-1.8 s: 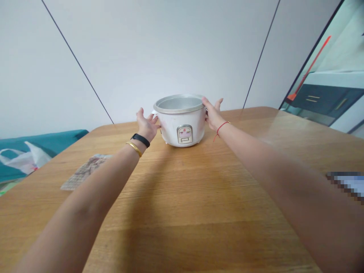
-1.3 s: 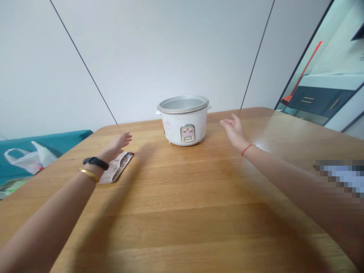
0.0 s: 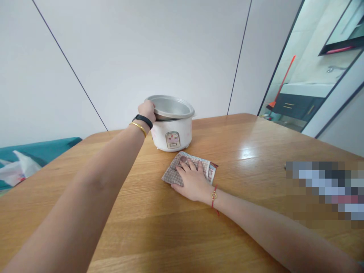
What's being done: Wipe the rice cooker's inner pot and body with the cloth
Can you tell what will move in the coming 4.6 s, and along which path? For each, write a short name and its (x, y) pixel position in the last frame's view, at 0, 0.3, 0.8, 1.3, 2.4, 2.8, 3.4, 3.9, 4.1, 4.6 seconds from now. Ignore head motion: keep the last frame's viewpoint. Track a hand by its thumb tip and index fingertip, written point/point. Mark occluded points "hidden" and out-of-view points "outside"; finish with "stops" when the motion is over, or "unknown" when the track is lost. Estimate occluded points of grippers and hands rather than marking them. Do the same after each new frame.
metal inner pot: (170, 108) (150, 80) (127, 157) (144, 154) (151, 172) (146, 176) (162, 185) (157, 182) (159, 187) (164, 193)
checkered patterned cloth: (188, 171) (188, 170) (189, 165) (156, 195) (177, 187) (160, 204) (154, 163) (143, 210) (145, 216) (140, 141)
left hand: (156, 100)/(157, 100) (128, 77)/(127, 77) (103, 166)/(100, 158) (121, 177)/(118, 161) (127, 152)/(127, 136) (128, 209)/(116, 193) (122, 210)/(125, 178) (123, 204)/(119, 176) (125, 192)/(126, 180) (127, 203)/(124, 179)
right hand: (171, 186)/(176, 168) (174, 187)/(178, 162) (193, 157)/(189, 145) (132, 181)/(132, 177) (177, 204)/(168, 194) (156, 234)/(152, 209) (162, 183)/(146, 172) (141, 217)/(149, 225) (134, 197)/(126, 194) (141, 167)/(111, 151)

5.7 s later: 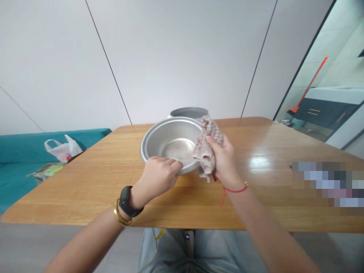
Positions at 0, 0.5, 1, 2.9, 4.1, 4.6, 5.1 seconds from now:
white rice cooker body: (189, 114) (189, 114) (189, 114) (189, 114) (189, 114) (180, 122) (172, 129)
metal inner pot: (173, 145) (183, 152) (171, 141) (163, 146) hidden (239, 128) (239, 128)
checkered patterned cloth: (207, 147) (198, 131) (212, 157) hidden (205, 175) (205, 175) (208, 166)
left hand: (175, 171)/(176, 176) (168, 160)/(160, 176) (147, 152)/(154, 144) (155, 173)/(158, 178) (174, 148)/(175, 147) unknown
right hand: (207, 137)/(207, 134) (193, 124)/(194, 126) (211, 155)/(210, 142) unknown

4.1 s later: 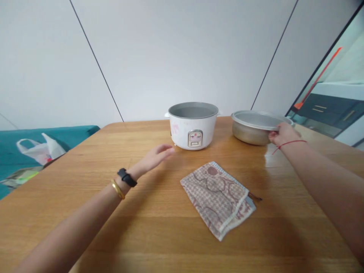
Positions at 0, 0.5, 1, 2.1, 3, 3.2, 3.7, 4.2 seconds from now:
white rice cooker body: (193, 127) (184, 131) (173, 136) (198, 155) (193, 156) (193, 154) (194, 158) (195, 156)
checkered patterned cloth: (218, 199) (218, 199) (223, 188) (179, 142) (221, 131) (226, 168) (202, 136) (200, 189)

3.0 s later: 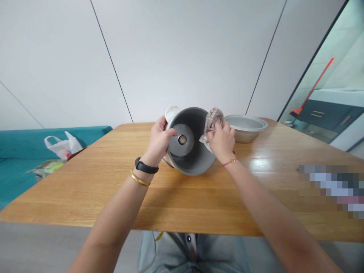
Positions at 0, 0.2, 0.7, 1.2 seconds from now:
checkered patterned cloth: (212, 126) (216, 154) (198, 129) (196, 168)
right hand: (212, 130)/(214, 120) (215, 151)/(214, 145) (190, 130)/(184, 125) (183, 159)/(185, 162)

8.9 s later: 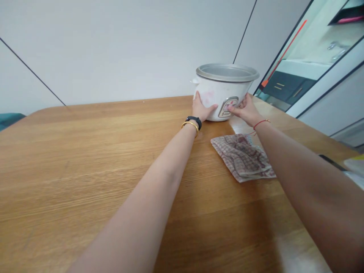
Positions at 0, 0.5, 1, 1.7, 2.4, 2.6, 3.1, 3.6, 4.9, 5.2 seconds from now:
checkered patterned cloth: (245, 156) (237, 158) (237, 152) (236, 141) stops
left hand: (217, 106)/(196, 92) (188, 140)/(184, 126) (117, 188)/(123, 169) (92, 178)/(98, 175) (94, 175)/(101, 174) stops
right hand: (225, 108)/(235, 91) (223, 145)/(228, 134) unknown

